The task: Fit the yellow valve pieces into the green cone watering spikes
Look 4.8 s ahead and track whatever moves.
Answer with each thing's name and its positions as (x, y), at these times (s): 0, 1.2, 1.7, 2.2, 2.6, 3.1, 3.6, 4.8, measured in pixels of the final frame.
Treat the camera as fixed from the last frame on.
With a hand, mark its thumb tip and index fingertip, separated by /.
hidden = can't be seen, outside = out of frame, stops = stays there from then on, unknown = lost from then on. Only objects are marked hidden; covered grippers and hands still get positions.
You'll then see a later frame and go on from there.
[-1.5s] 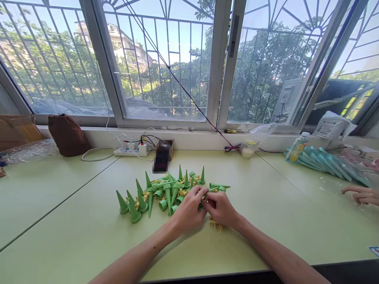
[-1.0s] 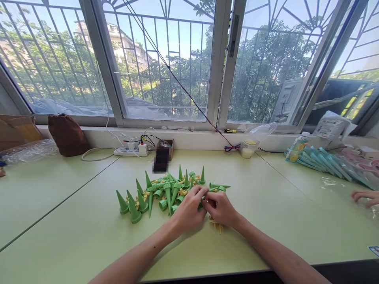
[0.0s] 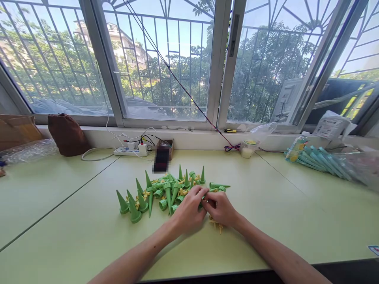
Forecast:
green cone watering spike: (207, 192) (208, 190) (208, 188) (205, 186) stops
left hand: (203, 207)/(212, 193) (202, 205)/(211, 191) (203, 201)/(211, 187) (205, 195)/(209, 182) (206, 192)/(205, 180) (206, 194)/(204, 181) (204, 197)/(206, 185) (204, 196)/(207, 182)
right hand: (205, 203)/(212, 208) (204, 201)/(213, 208) (204, 198)/(214, 207) (207, 190)/(210, 199) (210, 187)/(208, 190) (211, 188)/(209, 192) (211, 187)/(213, 197) (205, 190)/(214, 200)

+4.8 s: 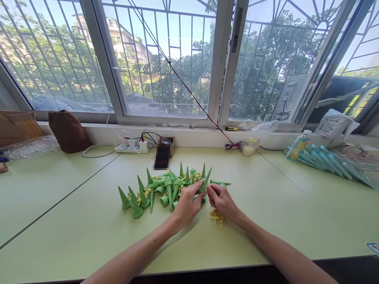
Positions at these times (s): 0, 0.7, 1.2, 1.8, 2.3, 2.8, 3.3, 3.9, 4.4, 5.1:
green cone watering spike: (205, 181) (206, 182) (208, 182) (206, 192) (208, 194) (209, 195) (208, 195) stops
yellow valve piece: hidden hidden hidden hidden hidden hidden (221, 213) (219, 212) (214, 199) (212, 198)
left hand: (204, 193)/(207, 180) (205, 193)/(207, 180) (208, 194)/(209, 180) (212, 203)/(212, 203) (213, 204)/(210, 206) (213, 202)/(212, 208) (213, 202)/(213, 209) (212, 202)/(212, 208) (212, 204)/(216, 203) (210, 197)/(211, 203)
right hand: (205, 187)/(214, 198) (206, 187)/(214, 197) (220, 175)/(217, 185) (220, 191)/(224, 196) (221, 210)/(221, 208) (220, 217)/(219, 212) (223, 220)/(221, 216) (220, 216)/(221, 216) (214, 201)/(215, 204) (212, 196)/(213, 200)

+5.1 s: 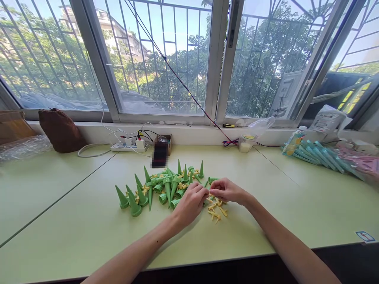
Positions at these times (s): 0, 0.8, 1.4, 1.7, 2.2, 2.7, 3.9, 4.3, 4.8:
yellow valve piece: (210, 194) (211, 183) (211, 184) (210, 184) (210, 185) (209, 186) (207, 189) stops
left hand: (208, 193)/(209, 200) (207, 195)/(205, 198) (209, 201)/(209, 202) (209, 202)/(208, 201) (208, 201)/(208, 201) (208, 198)/(208, 199) (206, 193)/(208, 192) (205, 193)/(208, 189) (205, 194)/(208, 188)
right hand: (209, 193)/(211, 196) (210, 181)/(212, 185) (210, 181)/(212, 186) (210, 182)/(211, 186) (210, 183)/(211, 187) (209, 184)/(210, 189) stops

